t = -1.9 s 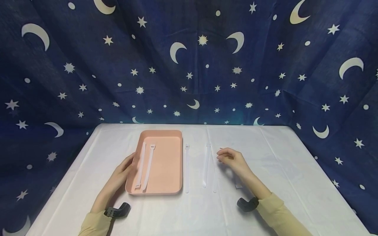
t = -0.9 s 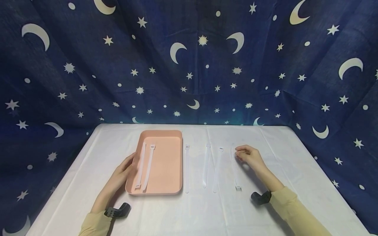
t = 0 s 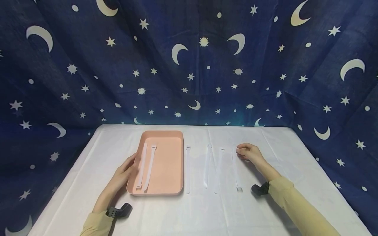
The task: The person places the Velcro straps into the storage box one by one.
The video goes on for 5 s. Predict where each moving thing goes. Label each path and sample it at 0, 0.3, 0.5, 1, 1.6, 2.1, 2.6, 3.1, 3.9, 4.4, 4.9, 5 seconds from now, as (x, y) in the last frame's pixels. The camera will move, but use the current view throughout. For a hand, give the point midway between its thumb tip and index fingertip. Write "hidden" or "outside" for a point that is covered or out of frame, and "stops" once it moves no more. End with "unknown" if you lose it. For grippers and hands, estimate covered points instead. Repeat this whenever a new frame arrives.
white Velcro strap: (236, 168) (236, 168) (236, 168) (236, 169) (236, 168) (236, 168) (237, 168) (238, 168) (238, 167) (239, 161) (225, 160) (221, 159)
right hand: (239, 149) (238, 149) (237, 149) (235, 150) (237, 151) (239, 150) (242, 149) (243, 149) (245, 147) (246, 139) (232, 139) (227, 138)

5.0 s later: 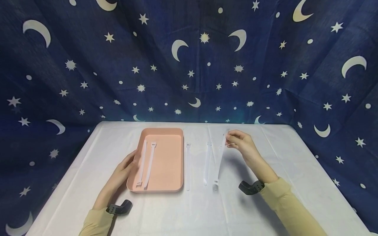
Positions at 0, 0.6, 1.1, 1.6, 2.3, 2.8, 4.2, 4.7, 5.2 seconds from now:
white Velcro strap: (221, 157) (205, 156) (190, 154) (178, 152) (160, 158) (156, 161) (155, 166) stops
right hand: (228, 136) (210, 134) (197, 131) (183, 131) (164, 136) (160, 140) (160, 147) stops

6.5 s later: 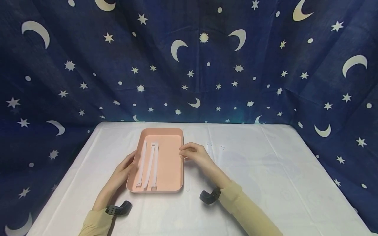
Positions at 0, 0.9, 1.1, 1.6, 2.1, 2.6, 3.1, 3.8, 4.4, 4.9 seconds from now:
right hand: (181, 151) (203, 152) (208, 150) (219, 146) (227, 143) (229, 142) (227, 143) (225, 145) stops

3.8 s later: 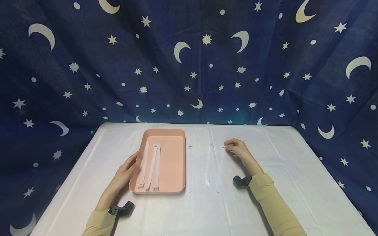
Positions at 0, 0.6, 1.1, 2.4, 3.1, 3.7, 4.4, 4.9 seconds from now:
white Velcro strap: (221, 169) (221, 169) (221, 169) (223, 167) (225, 166) (227, 167) (212, 165) (198, 164)
right hand: (227, 146) (227, 147) (227, 147) (230, 145) (232, 144) (233, 141) (220, 136) (204, 133)

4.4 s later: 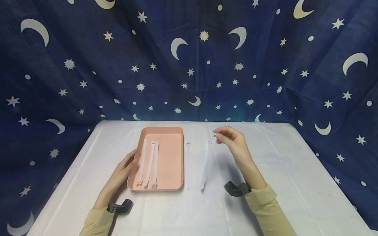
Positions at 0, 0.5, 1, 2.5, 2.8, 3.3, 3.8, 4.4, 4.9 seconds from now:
white Velcro strap: (208, 163) (194, 162) (181, 160) (164, 159) (163, 160) (161, 161) (160, 162) stops
right hand: (217, 133) (202, 131) (188, 130) (166, 134) (166, 134) (165, 136) stops

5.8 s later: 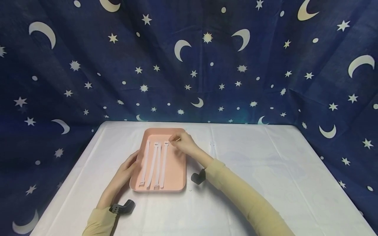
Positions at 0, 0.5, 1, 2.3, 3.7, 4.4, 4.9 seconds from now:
white Velcro strap: (211, 150) (211, 150) (211, 150) (211, 150) (209, 164) (206, 162) (204, 162)
right hand: (171, 142) (176, 146) (188, 148) (217, 144) stops

